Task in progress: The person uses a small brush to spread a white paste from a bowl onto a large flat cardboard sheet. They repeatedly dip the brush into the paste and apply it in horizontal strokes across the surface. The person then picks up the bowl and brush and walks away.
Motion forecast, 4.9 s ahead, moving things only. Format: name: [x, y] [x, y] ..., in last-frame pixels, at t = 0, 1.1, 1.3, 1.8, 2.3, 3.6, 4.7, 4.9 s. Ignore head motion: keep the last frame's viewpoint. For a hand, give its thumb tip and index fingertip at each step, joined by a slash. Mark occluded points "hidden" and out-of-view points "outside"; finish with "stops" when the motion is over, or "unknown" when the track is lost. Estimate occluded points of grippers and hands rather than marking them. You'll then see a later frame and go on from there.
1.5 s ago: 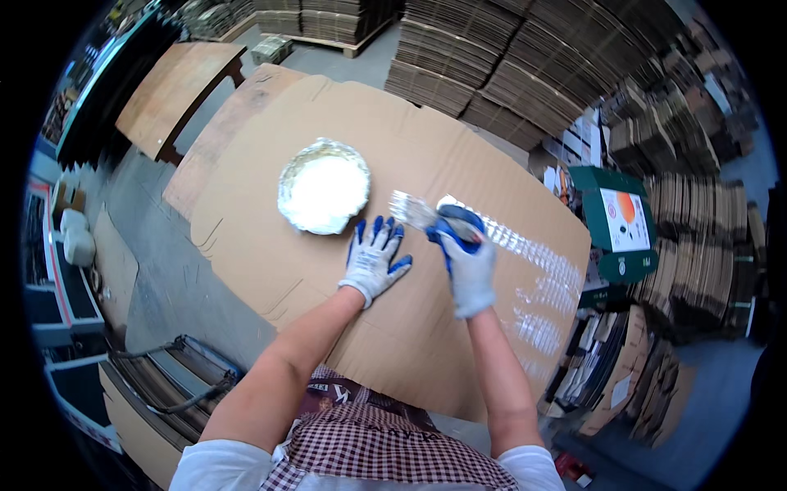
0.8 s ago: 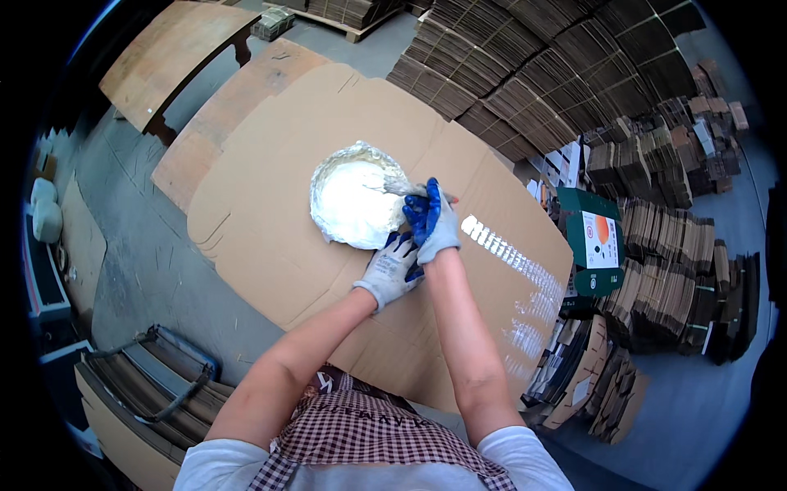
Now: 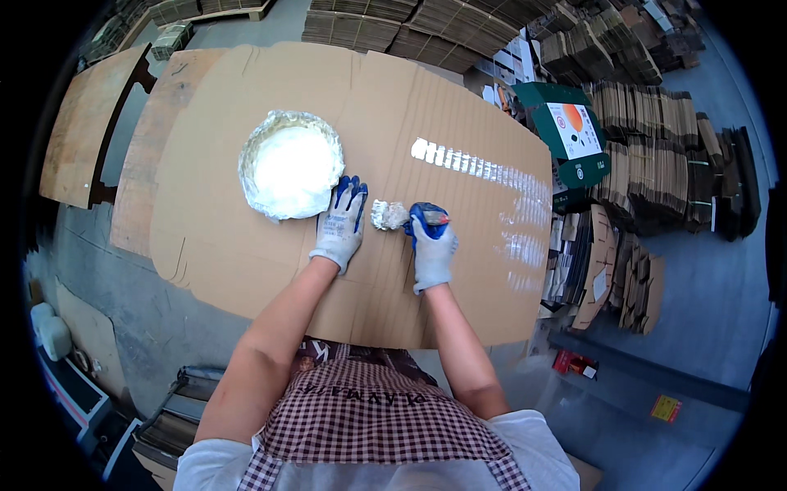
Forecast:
small paste brush: [407, 217] [440, 277] [481, 288] [494, 293] [493, 297] [414, 274] [389, 271] [398, 257]
left hand: [357, 213]/[361, 187] [350, 208]/[359, 182] [347, 209]/[356, 185] [344, 206]/[353, 183] [336, 205]/[343, 182] [351, 209]/[357, 184] unknown
right hand: [414, 219]/[425, 214] [440, 281]/[455, 276] [473, 292]/[485, 283] [478, 313]/[490, 295] [490, 313]/[499, 297] [403, 281]/[417, 270] [379, 274]/[390, 254] [385, 262]/[397, 242]

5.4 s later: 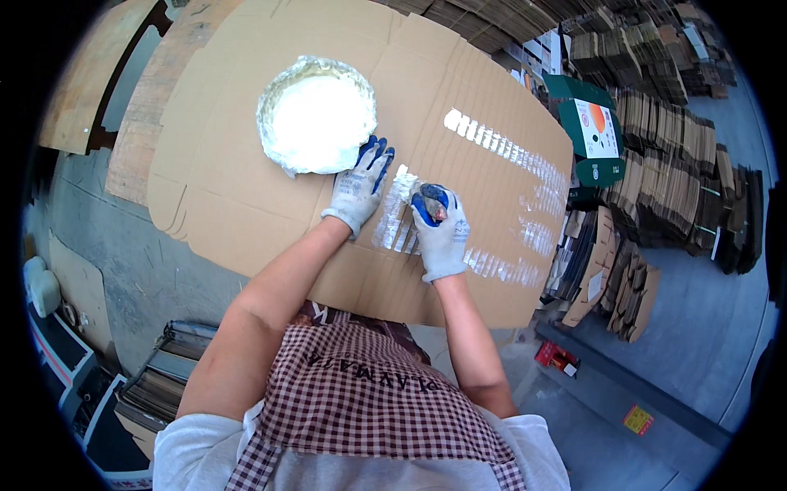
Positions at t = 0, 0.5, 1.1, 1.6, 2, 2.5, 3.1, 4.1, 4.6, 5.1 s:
small paste brush: [424, 199] [427, 169] [406, 241] [419, 253] [423, 268] [435, 275] [438, 257] [440, 220] [391, 218] [427, 177]
right hand: [414, 205]/[427, 188] [421, 175]/[435, 161] [392, 245]/[408, 228] [412, 270]/[422, 251] [416, 295]/[415, 272] [430, 305]/[431, 282] [438, 285]/[443, 264] [430, 238]/[436, 216] [396, 230]/[399, 207] [424, 202]/[428, 179]

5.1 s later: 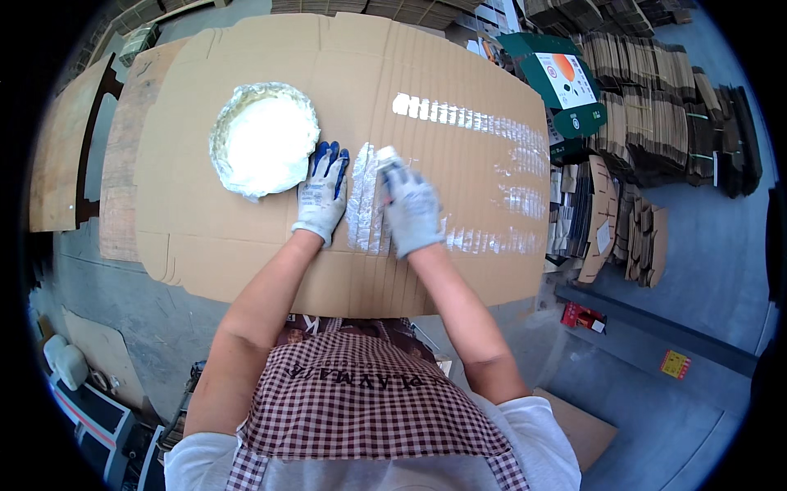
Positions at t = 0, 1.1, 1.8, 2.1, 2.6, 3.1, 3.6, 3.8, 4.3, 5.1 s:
small paste brush: [389, 169] [424, 246] [450, 254] [460, 251] [472, 231] [460, 243] [465, 251] [490, 253] [496, 257] [501, 255]
left hand: [342, 178]/[345, 151] [334, 176]/[342, 152] [335, 176]/[339, 153] [329, 175]/[337, 153] [327, 175]/[335, 151] [326, 175]/[335, 151] [327, 174]/[334, 151] [325, 173]/[332, 152] [320, 174]/[327, 153] [316, 175]/[324, 152]
right hand: [392, 194]/[390, 171] [410, 252]/[424, 235] [437, 259]/[454, 250] [452, 255]/[469, 248] [459, 232]/[477, 227] [448, 242]/[467, 235] [462, 252]/[479, 245] [477, 254]/[493, 248] [489, 256]/[504, 253] [495, 256]/[510, 252]

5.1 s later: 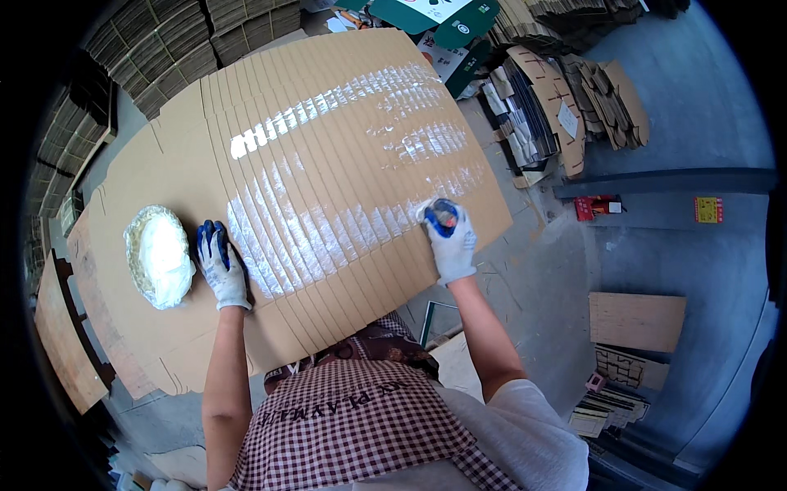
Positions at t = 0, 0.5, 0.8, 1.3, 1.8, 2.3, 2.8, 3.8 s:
small paste brush: [438, 212] [439, 189] [422, 192] [461, 162] [481, 149] [424, 180] [351, 211] [317, 171]
right hand: [432, 217]/[447, 203] [434, 194]/[448, 181] [419, 195]/[433, 179] [459, 162]/[473, 155] [473, 150]/[484, 143] [413, 187]/[416, 169] [377, 239]/[353, 220] [335, 195]/[321, 176]

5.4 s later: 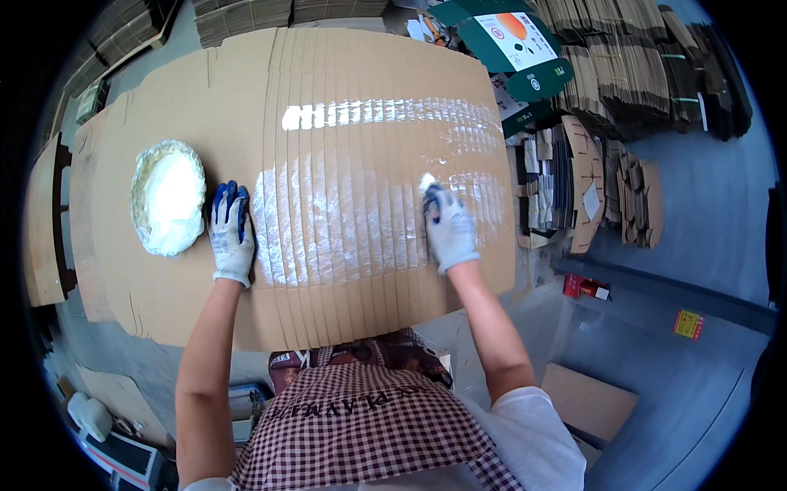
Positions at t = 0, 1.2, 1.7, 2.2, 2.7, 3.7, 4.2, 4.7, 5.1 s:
small paste brush: [429, 195] [446, 200] [480, 240] [393, 273] [536, 264] [511, 239] [521, 236] [520, 218] [507, 198]
left hand: [240, 215]/[242, 190] [235, 216]/[237, 191] [242, 214]/[239, 187] [413, 322]/[425, 309] [417, 331]/[432, 308] [441, 319]/[458, 290] [442, 315]/[457, 287] unknown
right hand: [426, 219]/[425, 199] [429, 212]/[441, 195] [477, 242]/[484, 231] [396, 278]/[411, 260] [524, 264]/[535, 260] [506, 241]/[519, 237] [517, 236]/[527, 231] [514, 223]/[522, 217] [508, 205]/[514, 196]

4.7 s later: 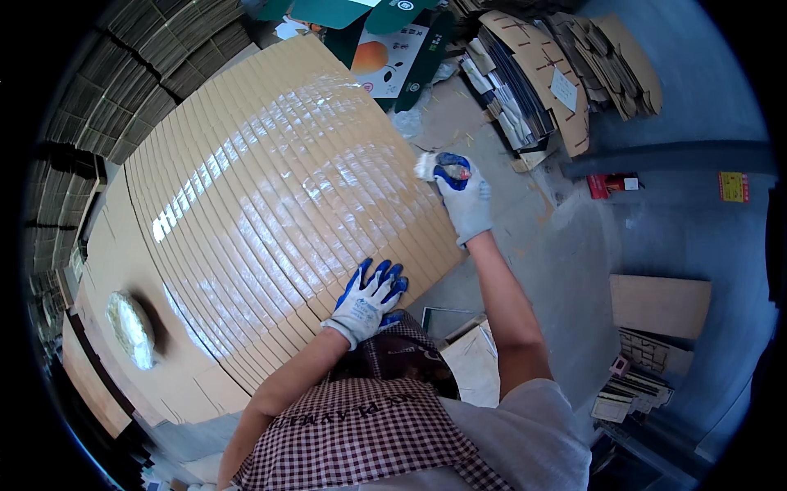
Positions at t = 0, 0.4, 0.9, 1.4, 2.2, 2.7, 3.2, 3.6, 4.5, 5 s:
small paste brush: [443, 168] [408, 155] [350, 173] [328, 172] [320, 157] [375, 127] [386, 122] [338, 160] [376, 203] [418, 178]
right hand: [436, 179]/[447, 165] [413, 162]/[417, 147] [354, 180]/[360, 157] [324, 186]/[329, 161] [319, 165]/[329, 140] [369, 134]/[382, 114] [369, 135]/[384, 120] [327, 181]/[331, 157] [391, 215]/[376, 195] [425, 195]/[421, 178]

